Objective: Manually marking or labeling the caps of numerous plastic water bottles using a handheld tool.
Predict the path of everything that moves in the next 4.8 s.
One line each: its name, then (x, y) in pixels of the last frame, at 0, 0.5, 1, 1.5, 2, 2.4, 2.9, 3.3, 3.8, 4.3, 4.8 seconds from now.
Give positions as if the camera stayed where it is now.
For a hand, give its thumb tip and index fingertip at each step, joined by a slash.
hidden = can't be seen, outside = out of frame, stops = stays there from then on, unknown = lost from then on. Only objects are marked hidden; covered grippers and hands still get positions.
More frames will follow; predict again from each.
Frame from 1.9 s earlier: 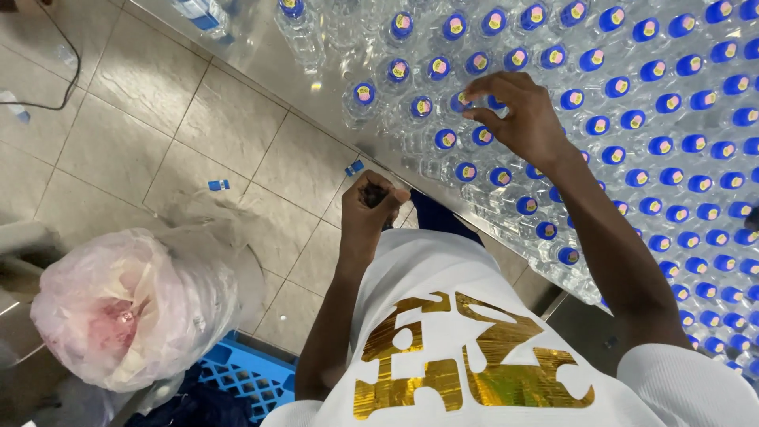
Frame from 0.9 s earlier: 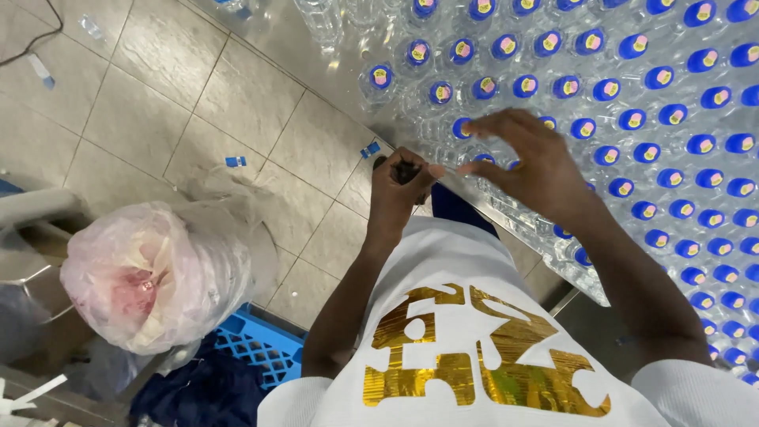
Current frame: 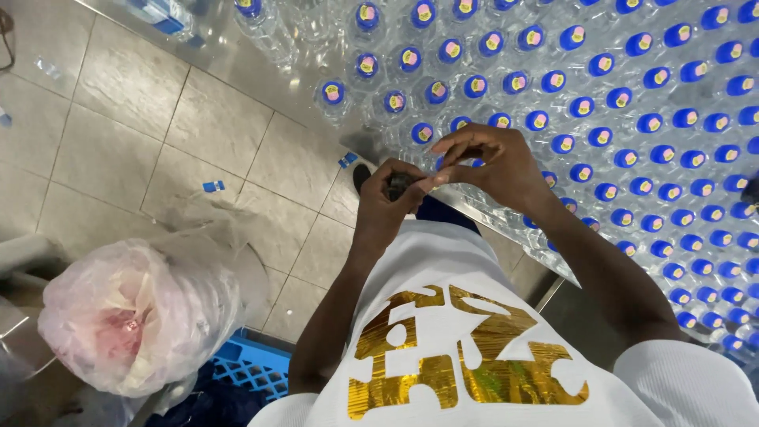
bundle of clear plastic cap seals: (401, 185) (388, 186) (384, 186) (386, 189) (387, 195) (390, 193) (386, 193) (403, 190) (400, 200) (354, 189) (370, 190)
clear plastic cap seal: (436, 167) (476, 82) (475, 86) (475, 87) (474, 88) (477, 89) (472, 88) hidden hidden hidden hidden
clear plastic cap seal: hidden hidden hidden hidden hidden hidden hidden (428, 176) (431, 185) (421, 129) (423, 133)
left hand: (430, 183)/(424, 177) (387, 171)/(394, 159) (400, 176)/(392, 169) (405, 178)/(399, 175) (405, 184)/(399, 179) (403, 185)/(397, 180) (406, 183)/(400, 179) (431, 187)/(422, 176) (438, 209)/(416, 190) (359, 188)/(354, 159) (379, 188)/(373, 173)
right hand: (436, 183)/(437, 147) (472, 70)/(475, 59) (481, 96)/(482, 83) (478, 105)/(468, 83) (474, 107)/(461, 80) (484, 101)/(474, 83) (487, 107)/(470, 79) (431, 202)/(425, 164) (436, 196)/(435, 169) (423, 121)/(423, 111) (423, 144)/(424, 120)

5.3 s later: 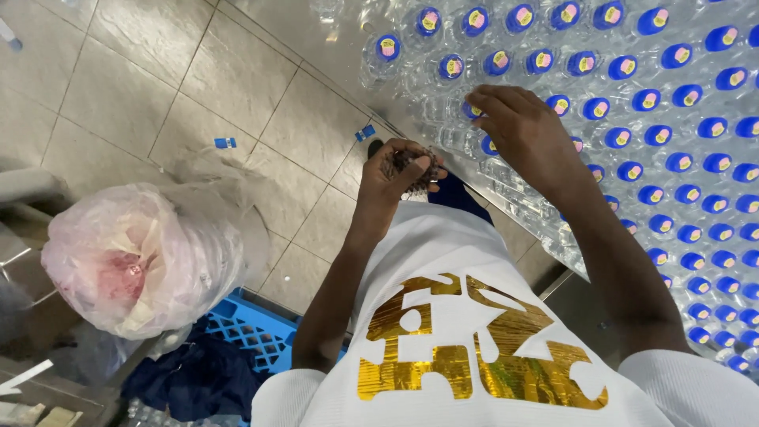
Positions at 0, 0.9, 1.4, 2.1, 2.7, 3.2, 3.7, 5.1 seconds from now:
bundle of clear plastic cap seals: (409, 168) (434, 168) (419, 164) (421, 161) (430, 164) (429, 169) (443, 168) (426, 166)
clear plastic cap seal: hidden (464, 168) (528, 97) (519, 101) (517, 101) (514, 103) hidden hidden
left hand: (424, 159)/(425, 151) (468, 177)/(458, 162) (450, 165)/(438, 157) (447, 155)/(440, 157) (462, 163)/(447, 162) (460, 165)/(442, 163) (479, 181)/(454, 168) (430, 166)/(435, 140)
right hand: (471, 124)/(466, 100) (464, 188)/(463, 155) (533, 96)/(546, 75) (514, 118)/(527, 95) (509, 113)/(510, 90) (512, 117)/(506, 89) (488, 180)/(496, 151) (502, 156)/(505, 155)

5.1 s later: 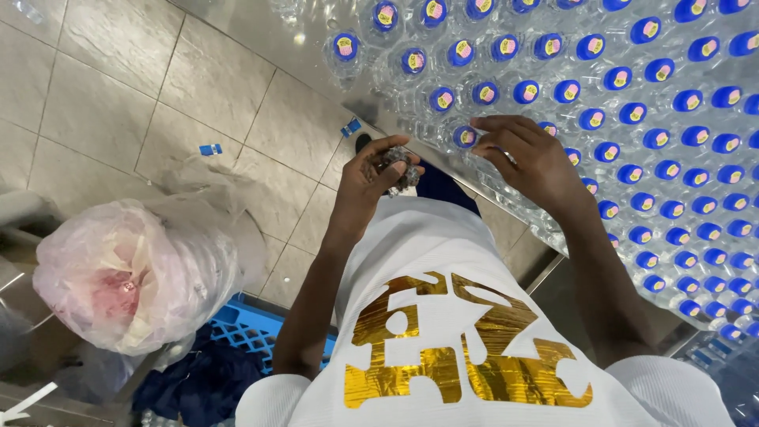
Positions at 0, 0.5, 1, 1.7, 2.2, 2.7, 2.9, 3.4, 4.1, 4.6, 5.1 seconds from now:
bundle of clear plastic cap seals: (398, 165) (393, 168) (402, 172) (438, 187) (409, 169) (413, 163) (323, 138) (298, 147) (305, 145) (296, 140) (293, 143)
clear plastic cap seal: hidden hidden hidden (470, 186) (532, 78) (540, 72) (543, 73) (542, 70) (571, 84) (570, 60) (532, 78)
left hand: (402, 164)/(405, 137) (397, 165)/(401, 140) (420, 175)/(412, 147) (467, 205)/(460, 167) (437, 178)/(426, 157) (441, 172)/(430, 152) (361, 130)/(338, 114) (332, 131)/(312, 124) (337, 131)/(319, 121) (329, 126)/(310, 119) (325, 128)/(309, 121)
right hand: (473, 148)/(477, 147) (470, 147)/(475, 144) (459, 150)/(468, 125) (477, 201)/(475, 176) (536, 64)/(535, 53) (544, 67)/(545, 60) (550, 73)/(550, 65) (550, 69)/(549, 61) (555, 83)/(571, 73) (558, 66)/(579, 37) (539, 71)/(543, 64)

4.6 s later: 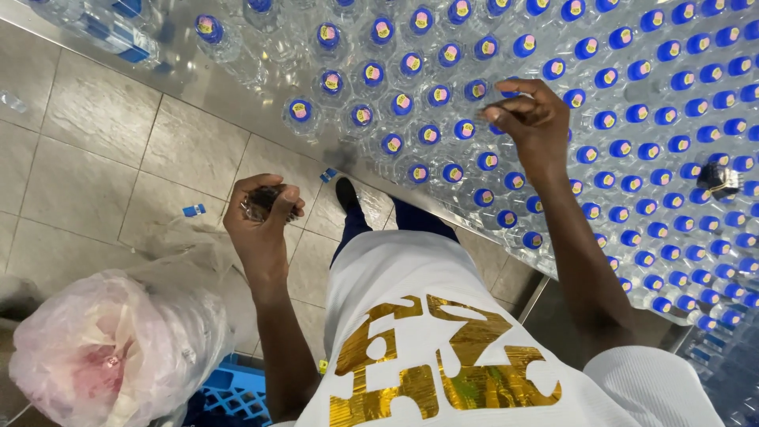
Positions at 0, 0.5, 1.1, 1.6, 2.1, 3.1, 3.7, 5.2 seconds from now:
bundle of clear plastic cap seals: (266, 202) (263, 204) (289, 203) (342, 208) (351, 217) (362, 219) (354, 229) (425, 249)
clear plastic cap seal: (493, 107) (467, 123) (467, 130) (468, 131) hidden hidden hidden hidden
left hand: (294, 186)/(277, 181) (291, 187)/(276, 183) (314, 190)/(300, 183) (352, 205)/(354, 184) (376, 215)/(359, 180) (382, 226)/(374, 200) (372, 235)/(366, 213) (450, 246)/(445, 242)
right hand: (484, 112)/(496, 88) (471, 117)/(473, 111) (466, 139)/(472, 133) (464, 144)/(458, 121) (460, 168)/(461, 139) (461, 166)/(463, 156) (452, 193)/(460, 188) (515, 186)/(519, 168)

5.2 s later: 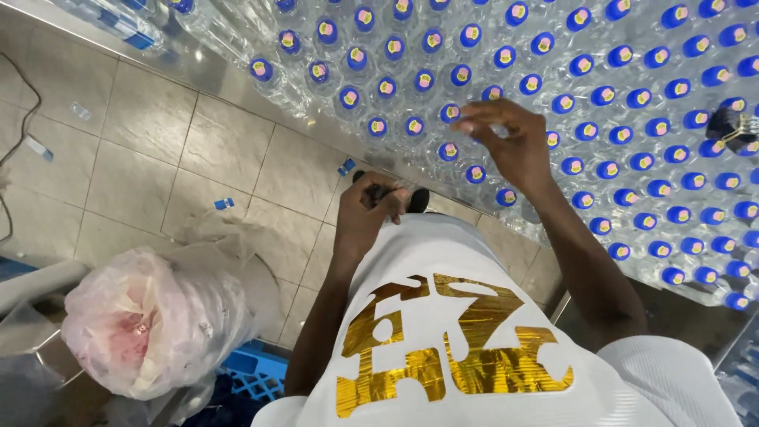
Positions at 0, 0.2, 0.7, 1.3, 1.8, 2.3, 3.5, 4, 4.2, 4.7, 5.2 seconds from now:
bundle of clear plastic cap seals: (378, 195) (371, 195) (370, 195) (379, 193) (411, 193) (376, 189) (367, 179) (390, 176) (357, 166) (328, 155) (357, 149)
clear plastic cap seal: (457, 121) (450, 102) (450, 109) (452, 110) hidden hidden hidden hidden hidden hidden hidden
clear plastic cap seal: hidden hidden hidden hidden (440, 184) (447, 146) (442, 147) hidden hidden hidden hidden
clear plastic cap seal: hidden hidden hidden hidden hidden hidden hidden (401, 165) (426, 128) (450, 66) (460, 68)
left hand: (404, 191)/(400, 188) (395, 189)/(389, 190) (388, 190)/(386, 190) (403, 190)/(398, 188) (444, 197)/(428, 192) (394, 182)/(395, 179) (397, 173)/(390, 175) (424, 194)/(404, 156) (379, 165)/(376, 146) (333, 156)/(334, 135) (375, 146)/(366, 128)
right hand: (462, 124)/(464, 104) (449, 91)/(445, 77) (455, 116)/(453, 112) (452, 121)/(449, 103) (442, 191)/(446, 161) (449, 144)/(447, 135) (444, 163)/(440, 138) (409, 183)/(410, 163) (422, 141)/(428, 118) (456, 57)/(451, 49) (458, 82)/(457, 50)

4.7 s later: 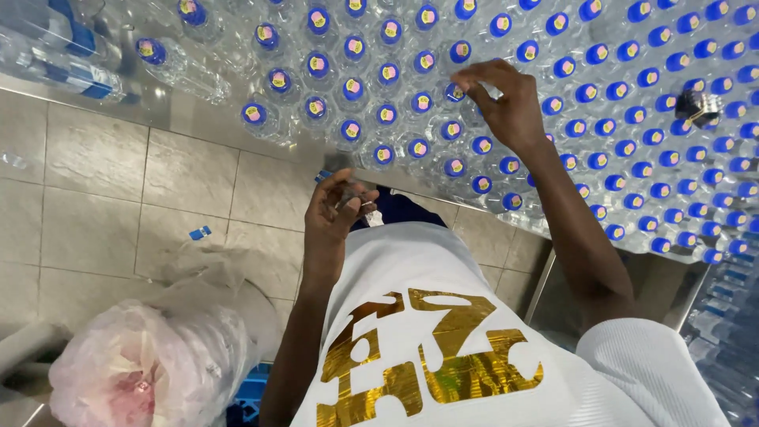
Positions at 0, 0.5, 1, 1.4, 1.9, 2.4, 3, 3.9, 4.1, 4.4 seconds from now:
bundle of clear plastic cap seals: (349, 197) (380, 189) (413, 179) (406, 182) (407, 173) (427, 165) (431, 157) (409, 162) (415, 171) (409, 185)
clear plastic cap seal: hidden hidden hidden hidden hidden (448, 161) (449, 139) (467, 49) stops
left hand: (357, 199)/(350, 174) (399, 184)/(384, 165) (428, 172)/(419, 162) (421, 174)/(412, 169) (425, 165)/(410, 148) (453, 174)/(430, 132) (453, 158)/(437, 130) (419, 154)/(413, 136) (413, 157)/(425, 132) (392, 154)/(443, 132)
right hand: (460, 82)/(454, 75) (460, 103)/(456, 73) (459, 112)/(451, 82) (468, 106)/(444, 87) (461, 160)/(448, 125) (455, 169)/(442, 145) (459, 150)/(452, 128) (472, 66)/(468, 46) (466, 63)/(468, 49) (468, 66)/(461, 30)

